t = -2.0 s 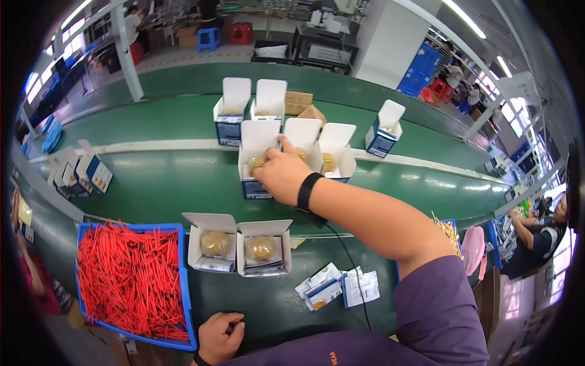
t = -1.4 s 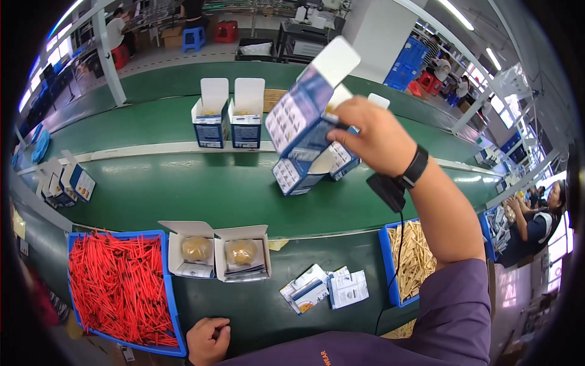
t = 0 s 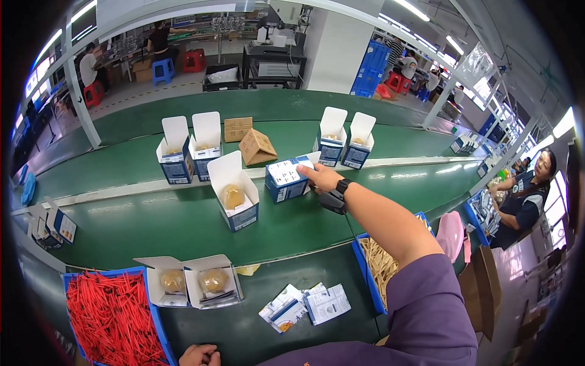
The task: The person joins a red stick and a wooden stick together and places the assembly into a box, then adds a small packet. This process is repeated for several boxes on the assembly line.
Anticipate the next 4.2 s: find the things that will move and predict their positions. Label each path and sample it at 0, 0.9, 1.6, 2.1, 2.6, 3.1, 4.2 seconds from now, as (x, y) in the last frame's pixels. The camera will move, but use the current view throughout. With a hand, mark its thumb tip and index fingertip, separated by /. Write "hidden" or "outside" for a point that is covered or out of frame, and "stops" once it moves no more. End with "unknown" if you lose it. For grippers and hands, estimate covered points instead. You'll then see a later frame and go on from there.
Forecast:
open blue and white box: (291, 178) (289, 172) (259, 173) stops
small white and blue packet: (287, 314) (287, 314) (287, 314) (287, 314) (287, 314) (287, 314) (260, 179)
right hand: (295, 174)/(299, 168) (293, 187)/(296, 177) (274, 178)/(273, 175) (277, 175)/(270, 172) (274, 175)/(270, 175) (286, 237)/(284, 228) (274, 175)/(267, 173)

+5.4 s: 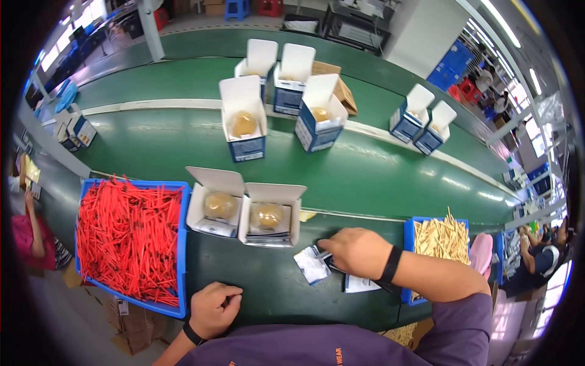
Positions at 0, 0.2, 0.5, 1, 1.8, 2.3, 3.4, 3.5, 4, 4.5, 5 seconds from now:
open blue and white box: (244, 125) (244, 125) (244, 125) (240, 120) (370, 113) (369, 106) stops
stack of white and blue packets: (358, 282) (358, 282) (358, 282) (358, 282) (358, 282) (358, 268) (355, 251) (387, 233) (494, 241) hidden hidden
small white and blue packet: (324, 253) (339, 164) (241, 119) hidden hidden hidden hidden hidden hidden hidden hidden
left hand: (237, 296)/(238, 291) (239, 298)/(240, 293) (241, 298)/(241, 293) (243, 301)/(243, 295) (235, 300)/(233, 294) (244, 299)/(247, 289) (332, 235)/(341, 224) (365, 238)/(369, 225) (282, 275)/(286, 267) (264, 299)/(266, 289) (180, 265)/(177, 237)
right hand: (337, 258)/(326, 242) (347, 174)/(342, 160) (251, 120)/(250, 113) (243, 139)/(242, 133) (376, 126)/(375, 115) (364, 272)/(360, 240) (348, 243)/(346, 230) (381, 224)/(389, 210) (498, 238)/(494, 233) (548, 138)/(546, 128) (336, 198)/(336, 187)

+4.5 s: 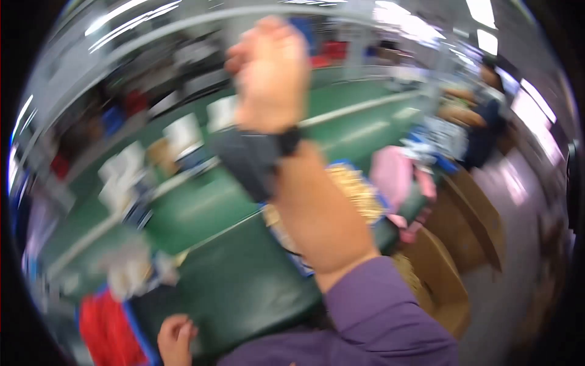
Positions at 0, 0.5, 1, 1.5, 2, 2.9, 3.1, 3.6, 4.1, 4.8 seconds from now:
open blue and white box: (126, 203) (126, 203) (116, 209) (152, 199) (191, 248) stops
red stick: hidden hidden hidden hidden hidden hidden hidden (173, 308) (186, 314) (134, 279)
wooden stick: hidden hidden hidden hidden hidden hidden (285, 205) (188, 320) (192, 310) (135, 283)
left hand: (188, 325)/(187, 317) (114, 309)/(107, 294) (161, 302)/(144, 277) (162, 290)/(156, 286) (172, 297)/(163, 281) (117, 329)/(114, 319) (104, 324)/(102, 316) (161, 307)/(160, 303) (183, 320)/(184, 319) (183, 322)/(179, 315)
right hand: (262, 34)/(269, 27) (190, 232)/(187, 225) (141, 212)/(129, 202) (175, 209)/(173, 201) (218, 268)/(209, 259) (310, 199)/(310, 195) (270, 206)/(269, 200) (189, 321)/(183, 313) (188, 317)/(186, 308) (145, 281)/(140, 278)

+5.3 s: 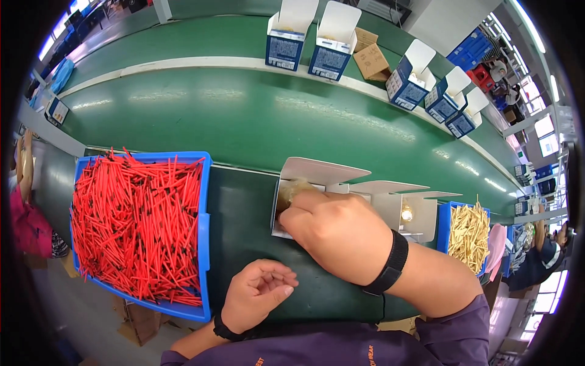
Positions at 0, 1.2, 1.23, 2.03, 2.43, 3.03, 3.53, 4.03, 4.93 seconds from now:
open blue and white box: (302, 194) (266, 122) (266, 109) (237, 96) stops
open blue and white box: (377, 198) (377, 198) (377, 198) (377, 198) (377, 198) (377, 198) (377, 198) (377, 198) (354, 233)
red stick: hidden hidden hidden hidden hidden hidden (317, 284) (324, 275) (343, 242)
wooden stick: hidden hidden hidden hidden (369, 259) (336, 284) (325, 285) (326, 280) hidden
left hand: (289, 288)/(285, 271) (235, 162)/(235, 149) (235, 145)/(234, 133) (166, 219)/(158, 201) (158, 219)/(152, 215) (151, 229)/(146, 235) (301, 295)/(297, 293) (306, 284)/(304, 282) (289, 282)/(290, 277)
right hand: (301, 233)/(299, 228) (466, 251)/(466, 245) (466, 248)/(466, 243) (466, 232)/(468, 231) (366, 266)/(374, 237) (342, 274)/(338, 267) (340, 269)/(330, 262) (339, 271)/(337, 260) (345, 251)/(349, 246)

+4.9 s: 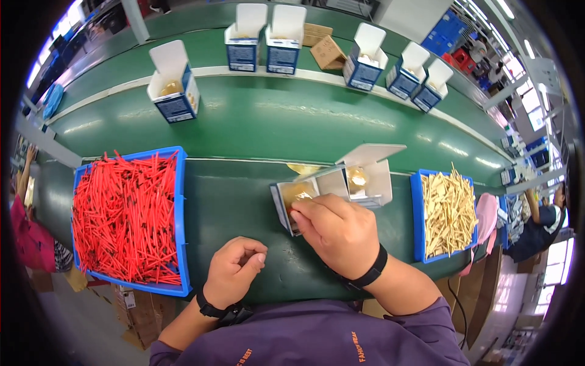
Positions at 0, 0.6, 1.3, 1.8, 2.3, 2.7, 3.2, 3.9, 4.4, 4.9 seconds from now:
open blue and white box: (306, 196) (299, 180) (293, 165) (242, 92) (235, 91) stops
red stick: hidden hidden hidden hidden hidden hidden (188, 228) (346, 216) (350, 198) (326, 203)
wooden stick: hidden hidden hidden hidden hidden (296, 242) (293, 262) (343, 221) (348, 201) hidden
left hand: (262, 256)/(263, 251) (258, 253)/(259, 245) (280, 200)/(263, 145) (232, 122)/(212, 89) (149, 226)/(141, 208) (146, 223)/(141, 216) (190, 239)/(189, 238) (271, 245)/(268, 240) (259, 245)/(258, 240) (260, 246)/(259, 241)
right hand: (300, 214)/(301, 208) (291, 212)/(299, 213) (412, 206)/(414, 197) (427, 202)/(428, 203) (440, 191)/(440, 187) (305, 244)/(302, 237) (292, 257)/(290, 251) (351, 230)/(355, 223) (356, 202)/(362, 198) (343, 214)/(339, 207)

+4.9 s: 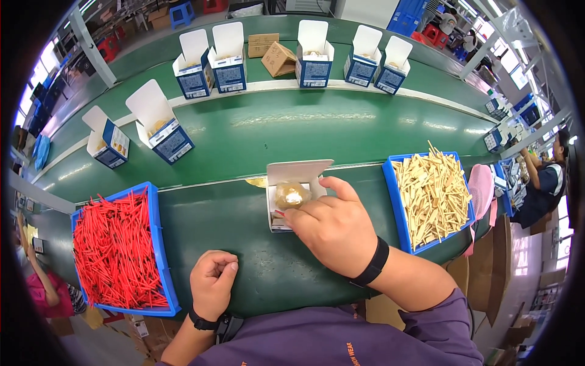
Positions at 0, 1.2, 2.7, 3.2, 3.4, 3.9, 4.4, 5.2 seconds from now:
open blue and white box: (295, 196) (295, 196) (295, 196) (280, 171) (224, 133) (182, 115) stops
open blue and white box: (194, 70) (194, 70) (194, 70) (194, 70) (194, 70) (194, 70) (193, 62) (219, 84)
open blue and white box: (229, 63) (229, 63) (229, 63) (229, 63) (229, 63) (229, 63) (229, 61) (256, 93)
right hand: (298, 223)/(293, 216) (287, 214)/(287, 210) (343, 165)/(339, 158) (304, 184)/(301, 162) (299, 187)/(298, 162) (297, 187)/(292, 172) (293, 191)/(285, 182) (292, 186)/(285, 178)

